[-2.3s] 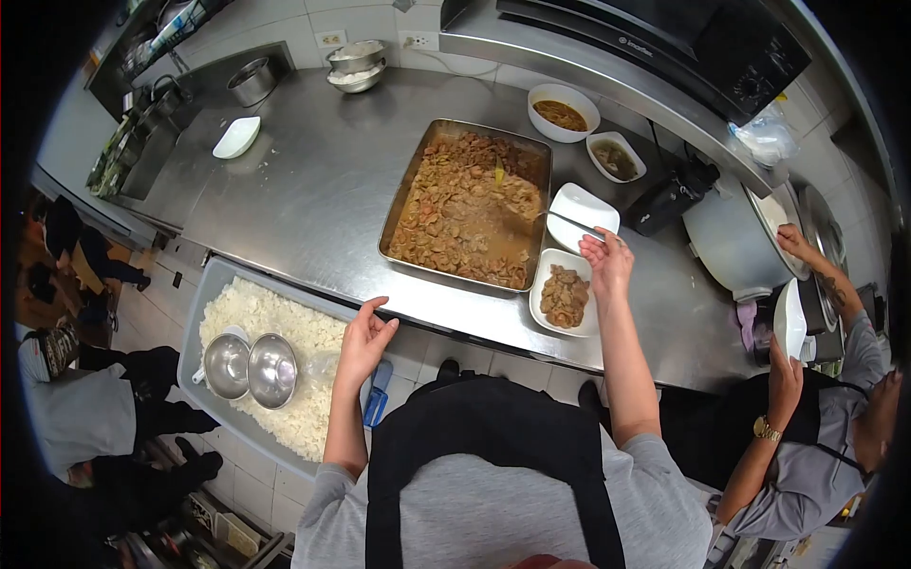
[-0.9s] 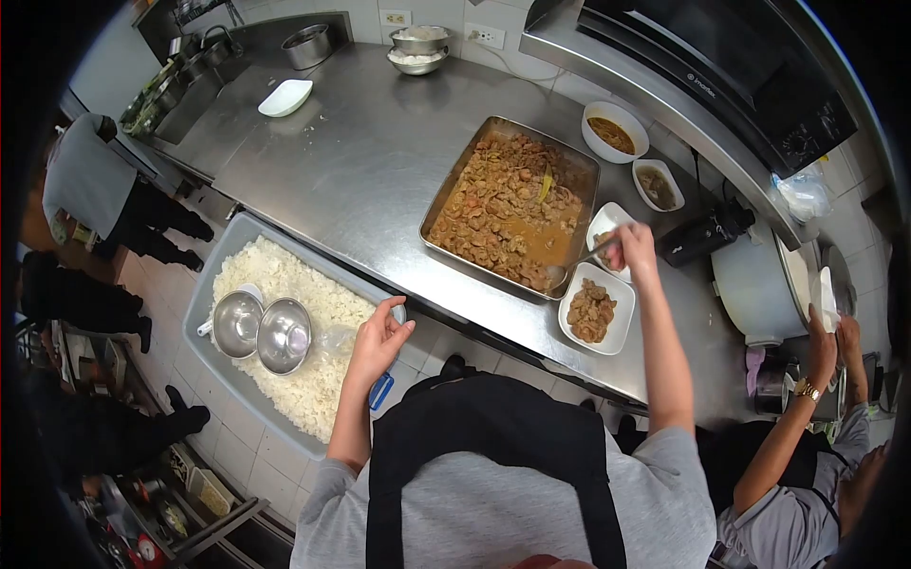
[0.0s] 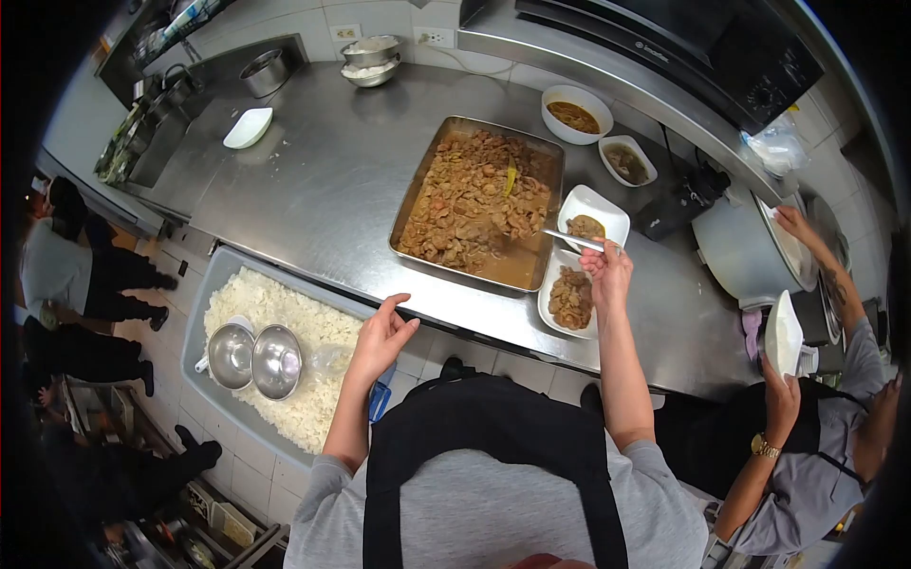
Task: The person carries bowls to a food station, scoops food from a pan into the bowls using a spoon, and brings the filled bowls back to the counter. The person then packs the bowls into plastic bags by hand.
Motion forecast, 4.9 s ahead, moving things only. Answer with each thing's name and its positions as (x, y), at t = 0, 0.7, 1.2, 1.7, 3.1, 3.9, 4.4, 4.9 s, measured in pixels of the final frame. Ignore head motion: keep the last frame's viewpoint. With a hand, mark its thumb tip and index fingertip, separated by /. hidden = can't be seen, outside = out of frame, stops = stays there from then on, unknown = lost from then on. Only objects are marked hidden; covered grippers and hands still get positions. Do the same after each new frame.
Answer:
metal serving spoon: (548, 232) (644, 233) (538, 234) (504, 229) (618, 222) (478, 245) (548, 233) (636, 236)
left hand: (415, 324)/(407, 300) (433, 319)/(425, 295) (396, 336)/(386, 314) (387, 336)/(376, 315) (435, 324)/(427, 300) (409, 330)/(401, 309) (425, 326)/(417, 302) (456, 324)/(453, 299)
right hand: (610, 240)/(598, 239) (671, 245)/(663, 241) (580, 223)/(568, 227) (553, 228)/(541, 229) (667, 235)/(654, 233) (527, 239)/(514, 241) (601, 240)/(588, 239) (670, 249)/(661, 246)

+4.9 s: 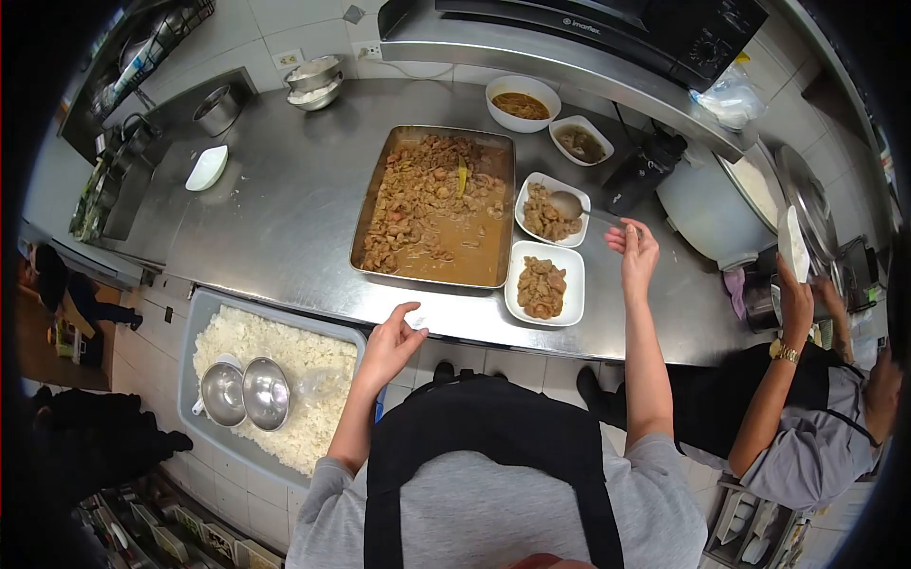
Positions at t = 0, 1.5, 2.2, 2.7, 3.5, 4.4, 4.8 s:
metal serving spoon: (594, 215) (452, 233) (591, 211) (527, 220) (437, 237) (596, 209) (514, 220)
left hand: (423, 333)/(416, 308) (385, 342)/(375, 321) (426, 333)/(417, 308) (414, 338)/(405, 315) (359, 338)/(349, 321) (409, 326)/(400, 309) (332, 213)/(329, 209)
right hand: (631, 223)/(622, 221) (506, 226)/(495, 229) (630, 224)/(621, 220) (592, 212)/(580, 212) (491, 227)/(481, 231) (632, 232)/(625, 225) (570, 205)/(559, 208)

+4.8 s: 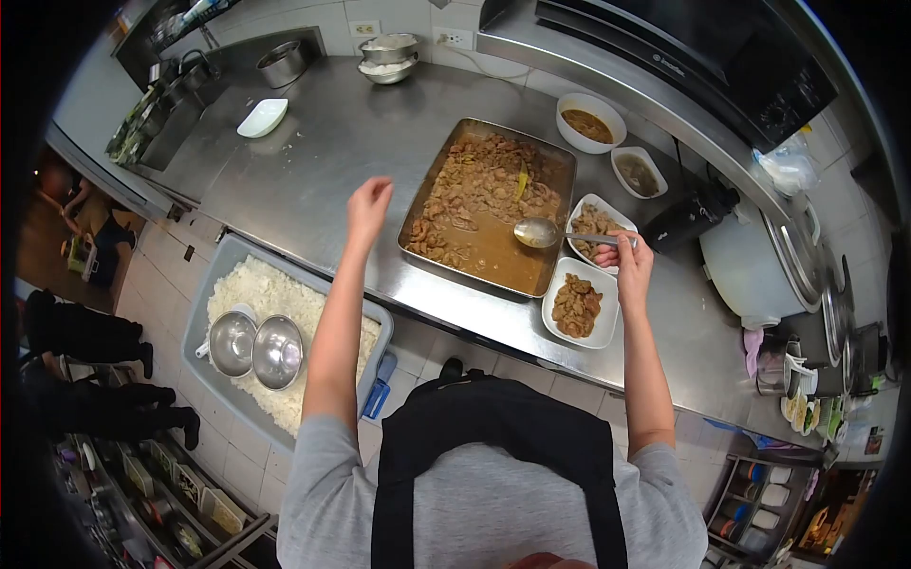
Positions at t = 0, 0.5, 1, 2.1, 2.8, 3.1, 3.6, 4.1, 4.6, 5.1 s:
metal serving spoon: (569, 236) (567, 227) (564, 206) (546, 240) (569, 216) (596, 222) (646, 235) (663, 225) (573, 237) (491, 212)
left hand: (390, 188)/(387, 183) (454, 130)/(452, 131) (440, 122)/(440, 117) (435, 121)/(436, 116) (463, 131)/(461, 127) (472, 120)/(460, 111) (451, 130)/(441, 123) (391, 196)/(390, 194) (399, 254)/(398, 247) (386, 255)/(384, 247)
right hand: (625, 234)/(614, 234) (617, 216)/(608, 220) (590, 173)/(588, 182) (569, 201)/(571, 203) (608, 185)/(608, 189) (640, 200)/(638, 202) (693, 228)/(690, 232) (700, 227)/(698, 230) (635, 236)/(624, 236) (538, 210)/(529, 210)

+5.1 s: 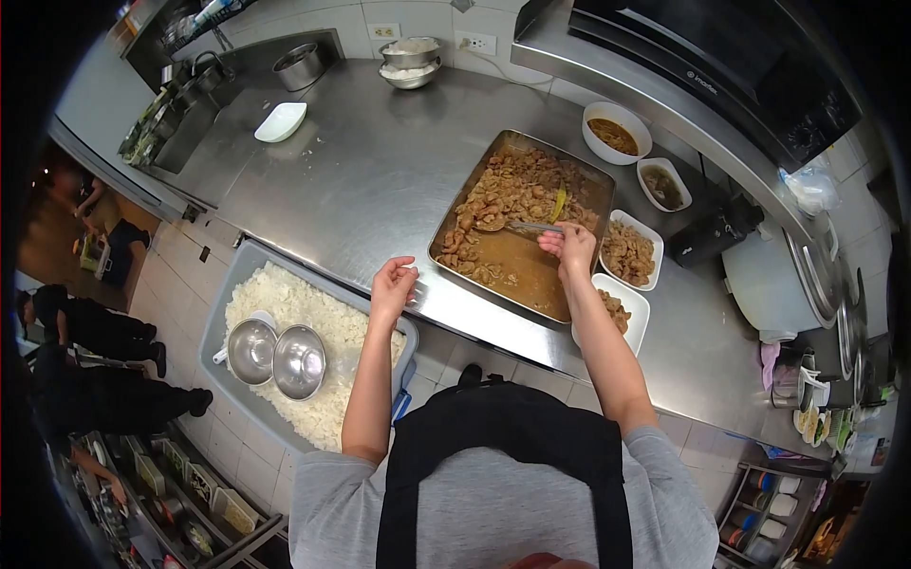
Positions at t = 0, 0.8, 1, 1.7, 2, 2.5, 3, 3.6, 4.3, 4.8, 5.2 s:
metal serving spoon: (521, 226) (612, 247) (666, 258) (633, 242) (579, 243) (573, 233) (669, 263) (695, 256) (571, 254) (539, 221) (561, 236)
left hand: (416, 270)/(414, 262) (427, 278)/(426, 269) (433, 277)/(432, 268) (424, 285)/(423, 275) (413, 296)/(411, 285) (423, 294)/(422, 284) (452, 292)/(452, 281) (450, 293)/(448, 283) (418, 293)/(417, 282) (402, 294)/(401, 283) (420, 294)/(420, 283)
right hand: (568, 225)/(559, 225) (663, 269)/(654, 266) (703, 285)/(695, 279) (676, 234)/(667, 237) (622, 247)/(614, 246) (625, 253)/(615, 251) (708, 290)/(700, 286) (725, 285)/(720, 280) (626, 240)/(614, 243) (587, 223)/(577, 223) (612, 248)/(601, 247)

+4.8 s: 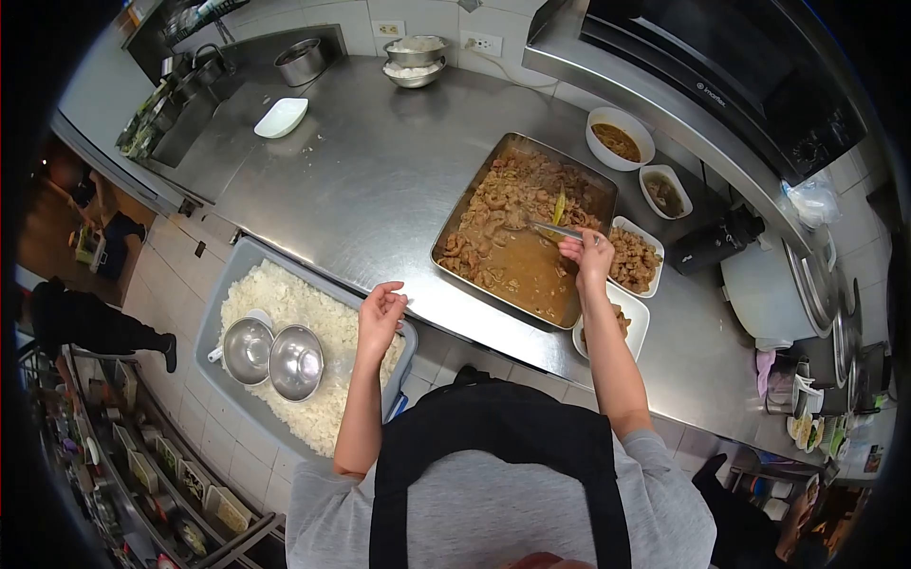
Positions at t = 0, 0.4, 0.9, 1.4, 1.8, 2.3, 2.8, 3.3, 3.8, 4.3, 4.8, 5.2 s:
metal serving spoon: (542, 226) (564, 242) (649, 319) (660, 317) (609, 204) (603, 213) (613, 200) (591, 217) (602, 216) (621, 222) (663, 334) (673, 344)
left hand: (404, 297)/(402, 286) (422, 298)/(422, 287) (470, 292)/(469, 280) (456, 290)/(456, 278) (440, 298)/(441, 287) (434, 292)/(433, 281) (432, 300)/(431, 289) (425, 303)/(423, 291) unknown
right hand: (590, 230)/(580, 229) (615, 255)/(604, 253) (699, 341)/(688, 337) (706, 337)/(695, 332) (635, 223)/(631, 217) (636, 243)/(632, 235) (642, 218)/(639, 215) (635, 216)/(626, 217) (651, 229)/(642, 228) (675, 243)/(664, 241) (701, 358)/(692, 354) (708, 371)/(701, 366)

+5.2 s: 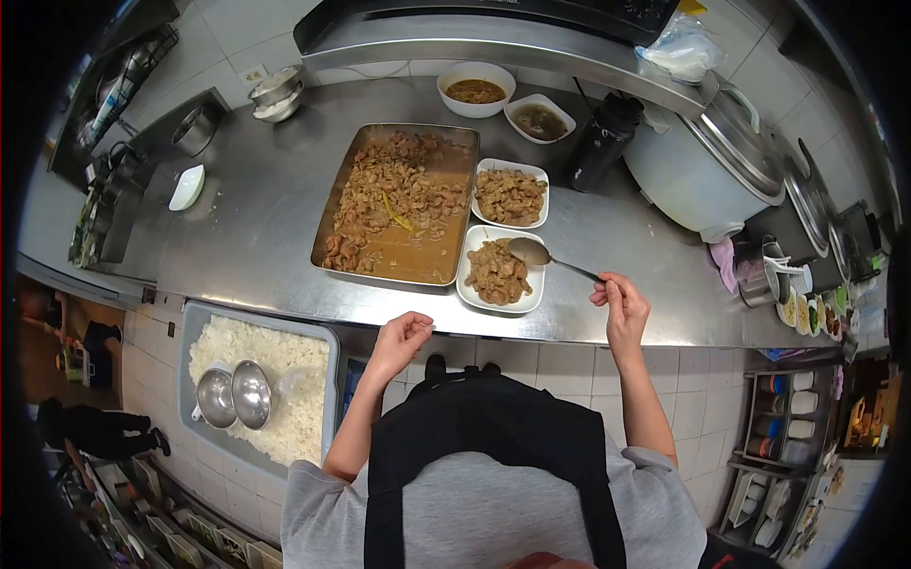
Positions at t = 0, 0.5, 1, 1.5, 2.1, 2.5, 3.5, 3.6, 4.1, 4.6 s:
metal serving spoon: (557, 262) (473, 200) (459, 194) (467, 151) (467, 157) (463, 164) (499, 200) (513, 227) (522, 234) (468, 148)
left hand: (429, 330)/(430, 325) (305, 261)/(300, 262) (317, 260)/(308, 257) (304, 246)/(299, 236) (306, 249)/(304, 236) (305, 247)/(304, 234) (312, 259)/(309, 247) (312, 259)/(310, 247) (310, 259)/(307, 247) (301, 243)/(301, 232)
right hand: (613, 279)/(603, 275) (530, 184)/(518, 187) (514, 161)/(504, 166) (487, 155)/(485, 151) (489, 161)/(486, 160) (483, 170)/(481, 167) (552, 222)/(543, 216) (568, 248)/(559, 243) (578, 255)/(568, 247) (486, 155)/(485, 149)

